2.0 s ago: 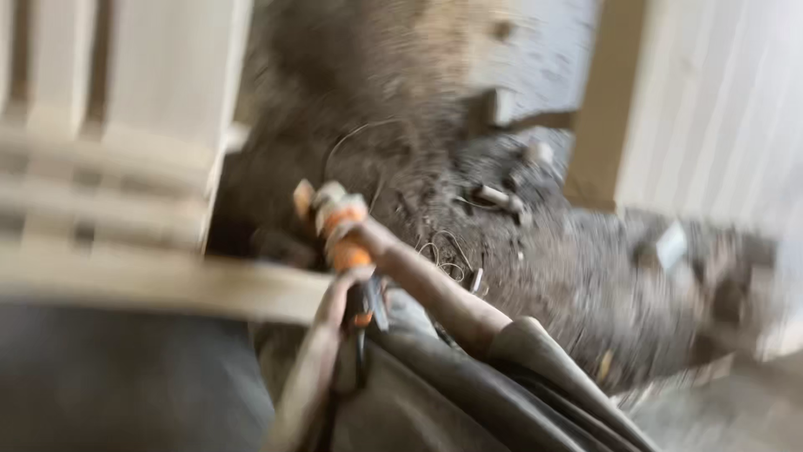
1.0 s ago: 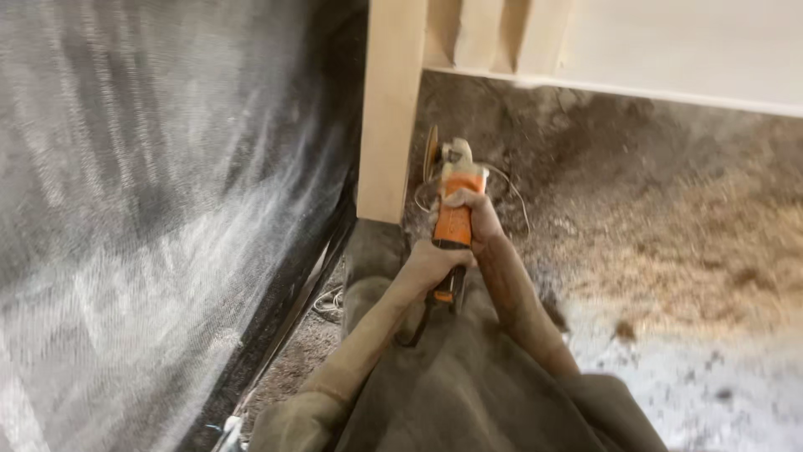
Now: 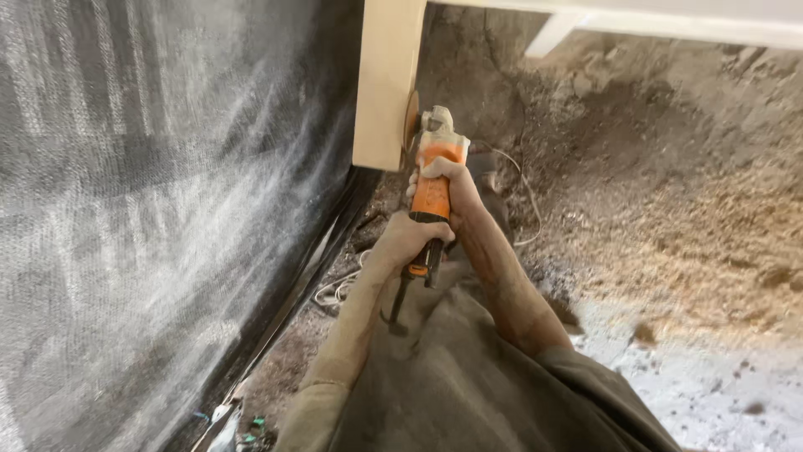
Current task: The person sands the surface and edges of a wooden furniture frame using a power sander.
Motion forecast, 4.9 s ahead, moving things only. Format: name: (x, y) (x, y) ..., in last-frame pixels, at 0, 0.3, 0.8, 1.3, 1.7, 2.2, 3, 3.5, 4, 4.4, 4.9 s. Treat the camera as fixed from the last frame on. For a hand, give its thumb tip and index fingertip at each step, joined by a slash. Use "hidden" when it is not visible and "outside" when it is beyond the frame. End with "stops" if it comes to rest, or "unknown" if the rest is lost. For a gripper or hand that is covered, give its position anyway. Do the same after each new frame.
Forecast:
orange angle grinder with sanding disc: (434, 185) (433, 198) (432, 196) (430, 200) (443, 138) (441, 143) (440, 157) (442, 150) (442, 155) (449, 122) (448, 121)
left hand: (449, 234)/(443, 232) (448, 246)/(439, 241) (444, 250)/(438, 249) (447, 250)/(441, 248) (459, 192)/(453, 195) (460, 196)/(453, 194) (457, 205)/(449, 193) (460, 196)/(453, 190) (459, 201)/(452, 185) (456, 174)/(450, 178) (462, 169)/(455, 164)
right hand: (427, 170)/(420, 162) (424, 189)/(418, 175) (426, 186)/(420, 174) (419, 187)/(412, 180) (429, 123)/(421, 122) (428, 128)/(419, 123) (433, 141)/(423, 132) (430, 130)/(422, 126) (431, 137)/(423, 133) (437, 112)/(429, 112) (437, 106)/(426, 106)

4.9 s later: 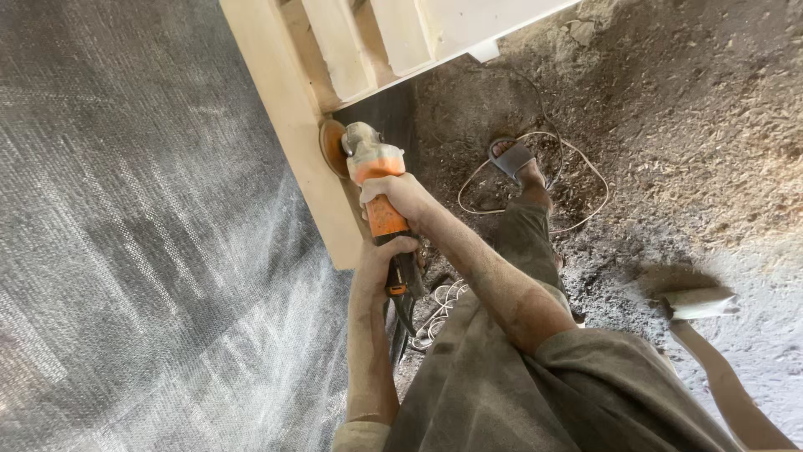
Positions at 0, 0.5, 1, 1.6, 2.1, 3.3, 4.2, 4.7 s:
orange angle grinder with sanding disc: (383, 201) (380, 195) (386, 210) (390, 220) (383, 209) (414, 272) (409, 253) (404, 224)
left hand: (411, 242)/(410, 234) (410, 236)/(408, 227) (416, 250)/(412, 244) (421, 261)/(420, 253) (415, 247)/(414, 239) (443, 311)/(442, 303) (436, 290)/(434, 280) (431, 265)/(427, 254)
right hand: (366, 195)/(363, 194) (365, 188)/(361, 187) (371, 204)/(368, 202) (375, 213)/(371, 208) (369, 201)/(367, 197) (399, 271)/(393, 261) (395, 244)/(388, 234) (390, 219)/(385, 211)

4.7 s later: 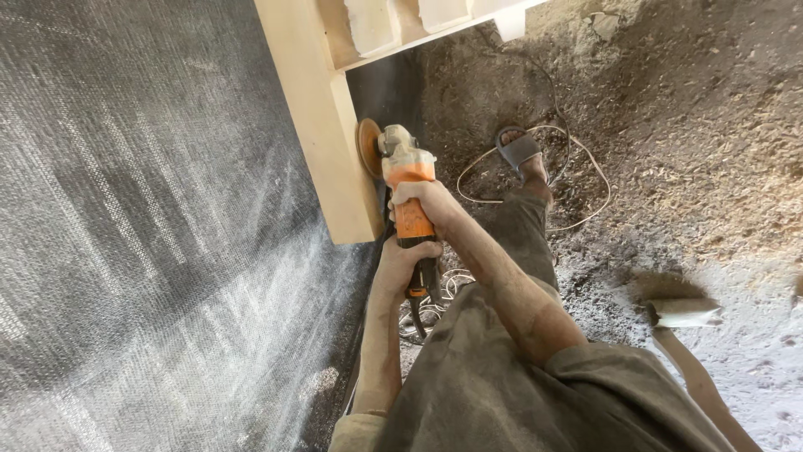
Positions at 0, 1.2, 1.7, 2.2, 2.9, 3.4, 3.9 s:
orange angle grinder with sanding disc: (412, 202) (415, 202) (427, 239) (426, 258) (428, 262) (430, 246) (414, 192)
left hand: (437, 247)/(433, 236) (446, 241)/(441, 237) (454, 280)/(443, 270) (453, 307)/(450, 296) (455, 309)/(450, 295) (458, 290)/(453, 282) (443, 240)/(443, 241)
right hand: (398, 195)/(392, 186) (397, 195)/(389, 182) (409, 229)/(403, 214) (416, 248)/(408, 230) (415, 252)/(406, 234) (417, 235)/(410, 224) (402, 180)/(396, 171)

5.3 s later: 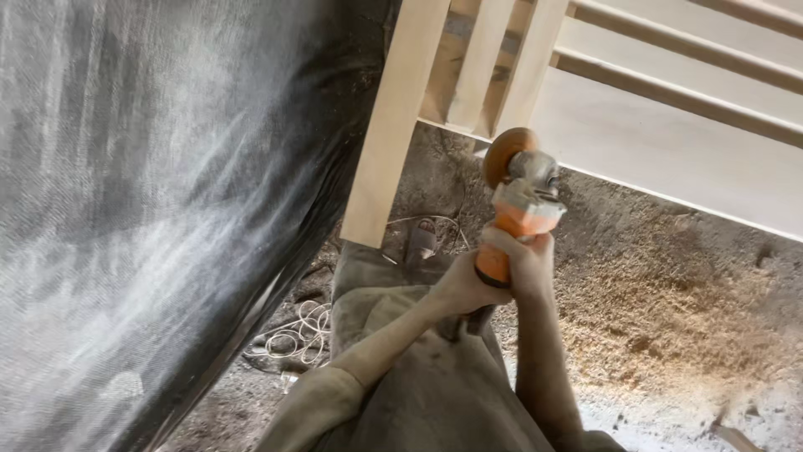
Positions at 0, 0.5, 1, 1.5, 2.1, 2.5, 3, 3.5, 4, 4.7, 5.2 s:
orange angle grinder with sanding disc: (514, 226) (443, 156) (368, 158) (391, 146) (393, 146) (397, 146) (400, 140) stops
left hand: (512, 296)/(509, 263) (417, 203)/(427, 168) (385, 144)/(392, 153) (405, 138)/(406, 144) (412, 140)/(412, 141) (413, 138)/(412, 143) stops
right hand: (490, 234)/(497, 216) (409, 169)/(441, 155) (334, 221)/(366, 208) (354, 192)/(363, 194) (361, 189)/(369, 192) (364, 190)/(371, 189) (368, 189)/(375, 191) stops

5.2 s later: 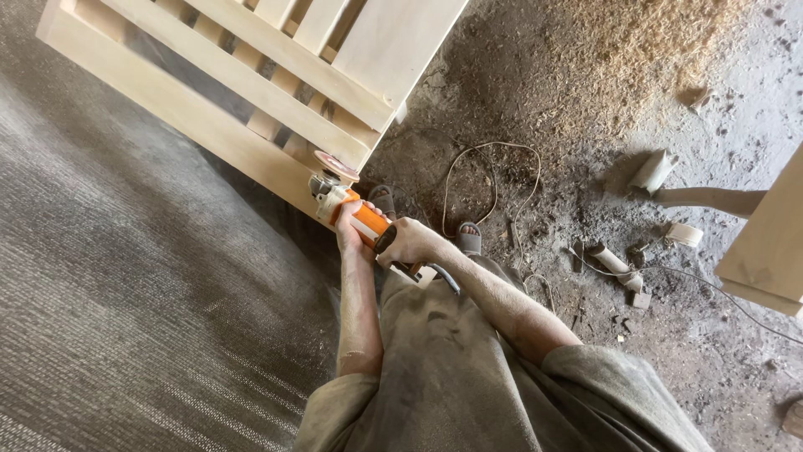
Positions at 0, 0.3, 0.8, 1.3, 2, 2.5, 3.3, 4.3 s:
orange angle grinder with sanding disc: (359, 215) (359, 214) (351, 211) (343, 206) (360, 217) (349, 210) (309, 229) (553, 228)
left hand: (356, 200)/(364, 204) (356, 199)/(364, 203) (347, 195)/(356, 199) (339, 190)/(349, 194) (356, 200)/(364, 205) (347, 192)/(354, 195) (305, 208)/(308, 207) (531, 265)/(528, 240)
right hand: (385, 261)/(392, 246) (385, 260)/(392, 243) (376, 256)/(384, 241) (367, 250)/(375, 237) (383, 263)/(389, 250) (370, 253)/(379, 242) (340, 269)/(343, 240) (548, 275)/(524, 232)

